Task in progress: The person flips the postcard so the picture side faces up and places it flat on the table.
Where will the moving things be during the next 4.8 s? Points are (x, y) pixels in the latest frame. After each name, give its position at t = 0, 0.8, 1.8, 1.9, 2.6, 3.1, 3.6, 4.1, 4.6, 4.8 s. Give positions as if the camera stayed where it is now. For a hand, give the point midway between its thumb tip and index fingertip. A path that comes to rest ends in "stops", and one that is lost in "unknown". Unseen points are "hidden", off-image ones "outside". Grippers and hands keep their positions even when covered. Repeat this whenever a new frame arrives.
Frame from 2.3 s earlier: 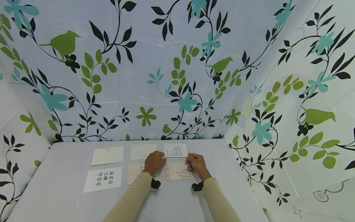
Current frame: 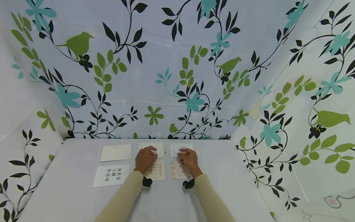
left hand: (154, 152) (148, 152) (138, 152) stops
right hand: (176, 152) (170, 152) (163, 152) stops

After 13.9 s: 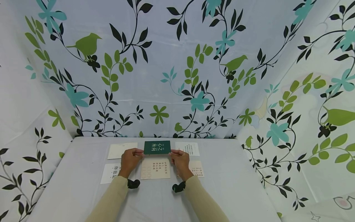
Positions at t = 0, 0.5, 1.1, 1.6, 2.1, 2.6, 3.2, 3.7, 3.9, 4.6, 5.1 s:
left hand: (140, 153) (140, 153) (139, 153) (138, 152) (134, 150) (131, 150) (129, 150) (128, 150) (128, 151) (125, 150) (121, 150)
right hand: (167, 152) (168, 153) (168, 153) (167, 152) (163, 151) (160, 152) (158, 152) (157, 153) (157, 153) (154, 153) (149, 153)

